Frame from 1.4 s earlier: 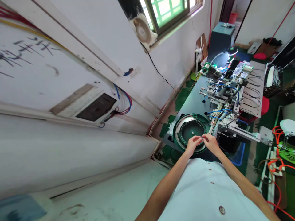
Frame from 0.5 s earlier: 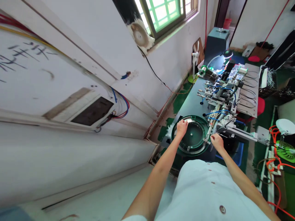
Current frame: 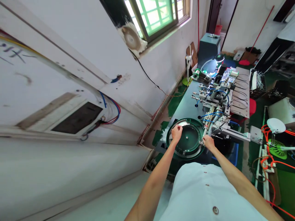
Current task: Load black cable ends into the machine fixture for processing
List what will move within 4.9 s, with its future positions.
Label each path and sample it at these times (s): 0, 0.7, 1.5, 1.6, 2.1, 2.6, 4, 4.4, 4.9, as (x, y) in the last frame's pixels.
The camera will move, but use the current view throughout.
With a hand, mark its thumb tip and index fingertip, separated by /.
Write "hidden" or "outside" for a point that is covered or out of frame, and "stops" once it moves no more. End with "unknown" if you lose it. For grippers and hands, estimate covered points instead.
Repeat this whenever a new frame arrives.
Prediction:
small metal connector: (181, 127) (197, 138) (205, 139) (205, 140) (202, 139) hidden hidden hidden hidden
small metal connector: hidden hidden hidden (185, 123) (187, 128) (194, 136) (205, 139) (203, 138) hidden
small metal connector: hidden hidden hidden hidden hidden hidden (187, 123) (193, 133) (196, 136)
left hand: (182, 127)/(183, 127) (196, 138)/(195, 137) (187, 126)/(188, 125) (186, 124)/(185, 124) (186, 128)/(188, 127) (193, 134)/(193, 134) (189, 123)/(188, 123) (193, 132)/(193, 131) (197, 137)/(197, 135)

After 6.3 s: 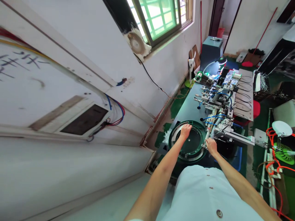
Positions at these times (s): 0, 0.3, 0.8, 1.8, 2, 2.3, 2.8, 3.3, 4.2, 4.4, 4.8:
small metal connector: (191, 126) (194, 129) (199, 138) (205, 141) (205, 142) (206, 143) hidden hidden hidden hidden hidden
small metal connector: hidden hidden hidden hidden hidden (192, 126) (198, 138) (201, 141) (201, 141) (206, 141) (208, 142)
left hand: (193, 127)/(192, 126) (192, 130)/(194, 128) (199, 138)/(199, 137) (194, 129)/(193, 127) (194, 129)/(193, 127) (192, 128)/(194, 126) (199, 138)/(198, 137) (202, 139)/(202, 140) (199, 138)/(199, 141) (192, 130)/(193, 129) (194, 127)/(193, 127)
right hand: (204, 141)/(205, 141) (204, 141)/(206, 141) (201, 140)/(199, 140) (205, 142)/(206, 142) (204, 142)/(205, 141) (204, 143)/(205, 142) (206, 141)/(204, 141) (202, 141)/(200, 142) (202, 142)/(201, 144) (206, 141)/(205, 142) (207, 142)/(208, 142)

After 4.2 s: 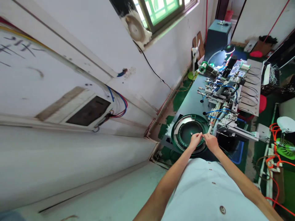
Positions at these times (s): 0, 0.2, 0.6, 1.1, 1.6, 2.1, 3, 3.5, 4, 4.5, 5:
small metal connector: (203, 135) (208, 135) (210, 135) (208, 135) hidden hidden hidden hidden hidden hidden hidden
small metal connector: hidden hidden (195, 120) (200, 130) (202, 135) (204, 136) (208, 136) hidden hidden hidden hidden
small metal connector: hidden hidden hidden hidden hidden hidden (194, 120) (200, 130) (203, 132) (203, 134) (207, 133)
left hand: (201, 131)/(201, 135) (194, 123)/(195, 122) (196, 120)/(195, 120) (201, 128)/(200, 131) (203, 134)/(201, 134) (203, 136)/(204, 134) (195, 119)/(194, 119) (200, 130)/(199, 129) (203, 132)/(204, 131) (203, 132)/(203, 135) (199, 127)/(200, 128)
right hand: (204, 136)/(203, 138) (208, 135)/(207, 136) (209, 135)/(210, 136) (205, 136)/(207, 135) (209, 133)/(207, 134) (205, 138)/(203, 138) (205, 135)/(207, 134) (207, 132)/(204, 131) (205, 133)/(201, 133) (204, 133)/(202, 132) (207, 134)/(205, 135)

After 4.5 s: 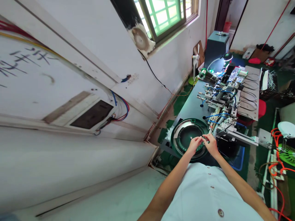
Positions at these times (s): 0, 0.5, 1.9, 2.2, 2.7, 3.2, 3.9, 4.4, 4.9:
small metal connector: hidden hidden (201, 135) (203, 137) (205, 141) (209, 140) (208, 139) hidden hidden
small metal connector: hidden hidden hidden hidden hidden hidden (200, 136) (202, 138) (210, 139)
left hand: (203, 136)/(203, 139) (199, 131)/(200, 132) (201, 134)/(201, 134) (203, 137)/(203, 136) (199, 135)/(200, 134) (194, 124)/(193, 124) (201, 136)/(200, 135) (202, 138)/(203, 137) (194, 126)/(194, 125)
right hand: (204, 138)/(201, 137) (207, 138)/(205, 140) (209, 136)/(207, 137) (205, 139)/(202, 139) (206, 141)/(204, 143) (208, 140)/(209, 141) (207, 139)/(208, 139) (203, 140)/(201, 141) (210, 139)/(209, 141)

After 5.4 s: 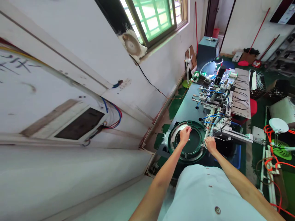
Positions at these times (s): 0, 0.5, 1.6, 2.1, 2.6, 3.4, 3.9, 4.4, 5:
small metal connector: (191, 128) (197, 138) (207, 142) (205, 140) (205, 140) hidden hidden hidden hidden
small metal connector: hidden hidden hidden hidden hidden (201, 138) (204, 140) (207, 141) (205, 141)
left hand: (190, 129)/(192, 129) (196, 138)/(197, 137) (194, 130)/(193, 128) (194, 130)/(193, 127) (194, 129)/(194, 127) (200, 139)/(201, 138) (197, 135)/(198, 134) (195, 129)/(195, 128) (195, 134)/(196, 133)

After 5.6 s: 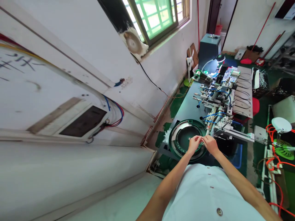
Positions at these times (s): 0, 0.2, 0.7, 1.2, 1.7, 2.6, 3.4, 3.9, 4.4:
small metal connector: (201, 138) (204, 139) (209, 140) (204, 140) hidden hidden hidden hidden hidden
small metal connector: hidden hidden hidden hidden (194, 126) (205, 137) (206, 139) (206, 140) hidden
small metal connector: hidden hidden hidden hidden hidden hidden (192, 124) (197, 135) (202, 137)
left hand: (202, 137)/(203, 138) (200, 135)/(201, 137) (196, 129)/(195, 127) (196, 130)/(196, 127) (195, 128)/(196, 126) (199, 134)/(201, 132) (194, 126)/(194, 125) (196, 134)/(196, 133) (200, 137)/(202, 136)
right hand: (202, 139)/(201, 141) (205, 139)/(204, 141) (208, 139)/(209, 140) (203, 140)/(205, 139) (207, 138)/(207, 140) (206, 138)/(205, 140) (204, 140)/(205, 139) (205, 139)/(206, 139) (202, 139)/(201, 140)

